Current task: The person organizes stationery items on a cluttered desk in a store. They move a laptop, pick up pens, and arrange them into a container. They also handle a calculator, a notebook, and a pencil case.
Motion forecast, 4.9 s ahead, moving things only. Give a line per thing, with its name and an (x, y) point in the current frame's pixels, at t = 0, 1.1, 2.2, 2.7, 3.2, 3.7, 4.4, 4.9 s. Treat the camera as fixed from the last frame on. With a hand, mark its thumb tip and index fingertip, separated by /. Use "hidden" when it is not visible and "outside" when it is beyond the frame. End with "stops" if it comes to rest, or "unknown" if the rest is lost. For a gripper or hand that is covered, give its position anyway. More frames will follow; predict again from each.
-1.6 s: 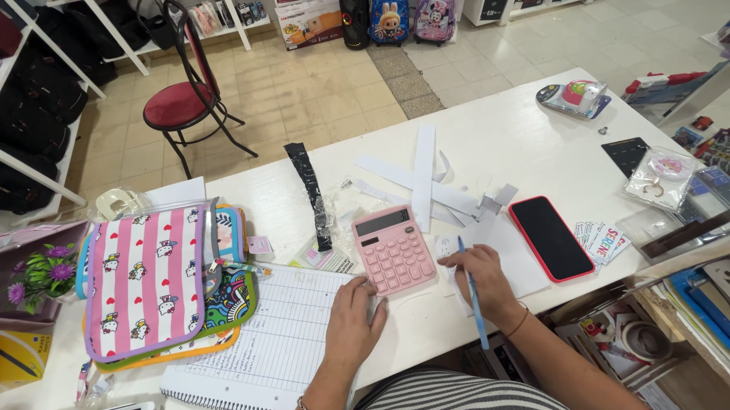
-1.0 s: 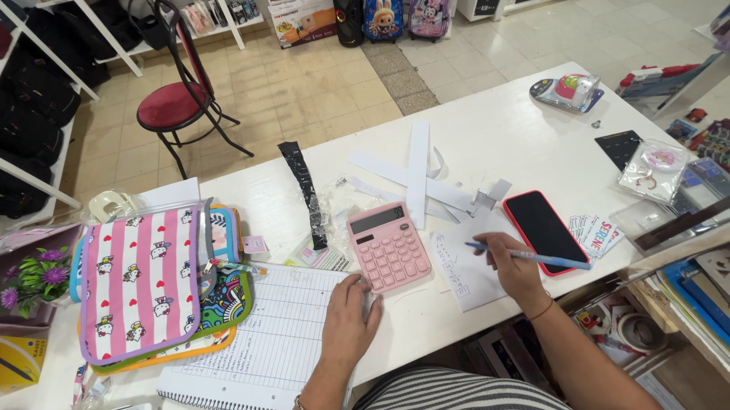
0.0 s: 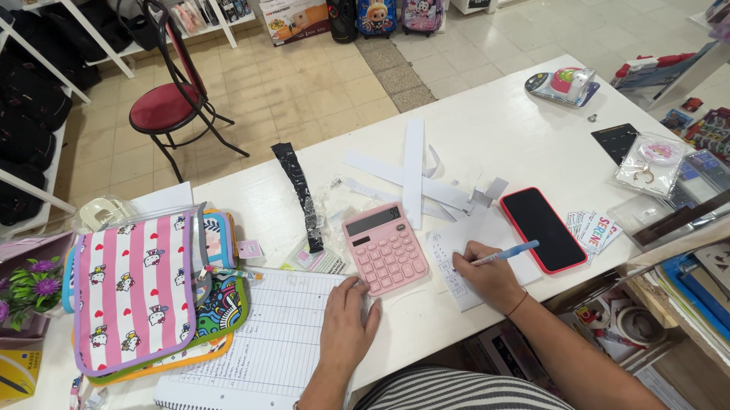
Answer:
blue pen: (501, 255) (517, 253) (448, 276) (449, 300) (505, 290) (527, 261) (517, 257) (512, 261)
right hand: (454, 256)/(473, 270) (470, 239)/(484, 257) (433, 251)/(417, 244) (445, 272)/(421, 266) (466, 259)/(444, 254) (476, 244)/(477, 268) (464, 258)/(480, 277) (461, 262)/(477, 279)

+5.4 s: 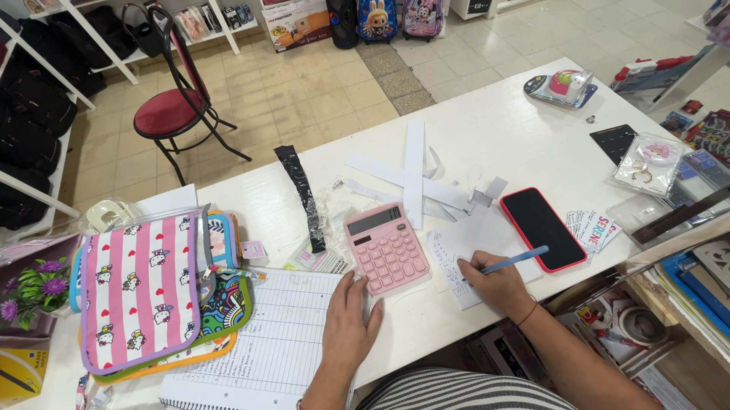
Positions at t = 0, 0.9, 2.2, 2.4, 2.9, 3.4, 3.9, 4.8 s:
blue pen: (508, 262) (511, 265) (447, 326) (472, 271) (447, 248) (455, 251) stops
left hand: (379, 304)/(364, 277) (379, 304)/(364, 278) (379, 303)/(364, 278) (379, 303)/(363, 277) (379, 315)/(364, 285) (349, 336)/(334, 313) outside/(274, 401) (183, 400)/(169, 382)
right hand: (460, 262)/(476, 281) (472, 261)/(494, 274) (419, 303)/(412, 295) (438, 282)/(430, 294) (445, 266)/(476, 282) (402, 282)/(429, 289) (339, 354)/(362, 345) (277, 315)/(273, 285)

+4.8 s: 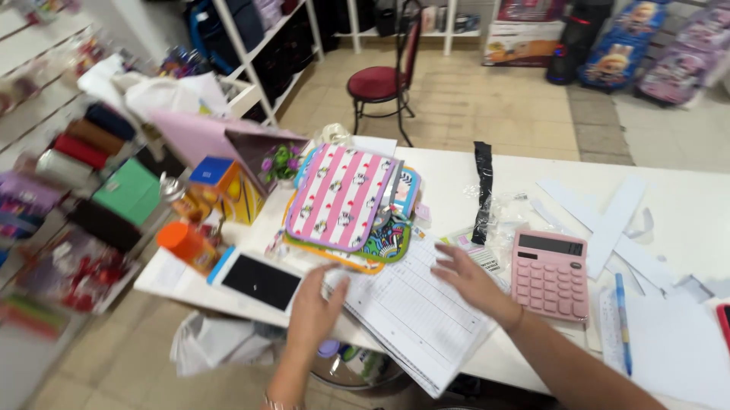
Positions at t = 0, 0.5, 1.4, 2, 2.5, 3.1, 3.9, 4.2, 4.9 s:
stack of patterned pouches with pink striped top: (346, 203) (353, 200) (355, 190) (362, 157) (465, 211) outside outside outside outside
left hand: (344, 281)/(337, 264) (322, 185)/(300, 182) (324, 158)/(316, 138) (316, 126)/(316, 115) (427, 163)/(426, 149) outside outside outside outside
right hand: (432, 267)/(433, 245) (395, 186)/(426, 195) (425, 203)/(429, 191) (467, 190)/(424, 196) (539, 233)/(541, 227) outside outside outside outside

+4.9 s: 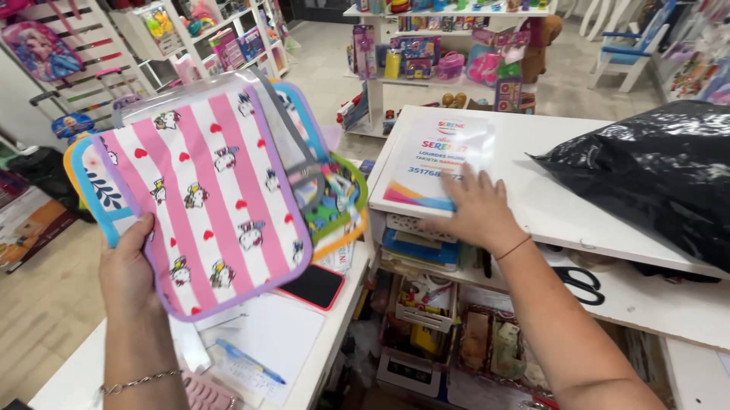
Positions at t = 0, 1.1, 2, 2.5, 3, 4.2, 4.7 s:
stack of patterned pouches with pink striped top: (211, 196) (469, 165) (401, 172) stops
white Serene flyer with colorful print: (445, 159) (528, 123) (192, 333) (278, 222) (274, 230) stops
purple pouches with peach trim: outside outside outside outside outside outside (455, 121)
left hand: (150, 218)/(132, 200) (440, 181)/(414, 196) (179, 384)/(168, 377) (268, 296)/(247, 288) (185, 363)/(188, 354) outside/(177, 402) (434, 241)/(434, 201)
right hand: (418, 223)/(441, 169) (597, 192)/(595, 167) (288, 334)/(271, 303) (308, 245)/(315, 232) (301, 228)/(323, 209) (252, 342)/(230, 341) (472, 135)/(462, 124)

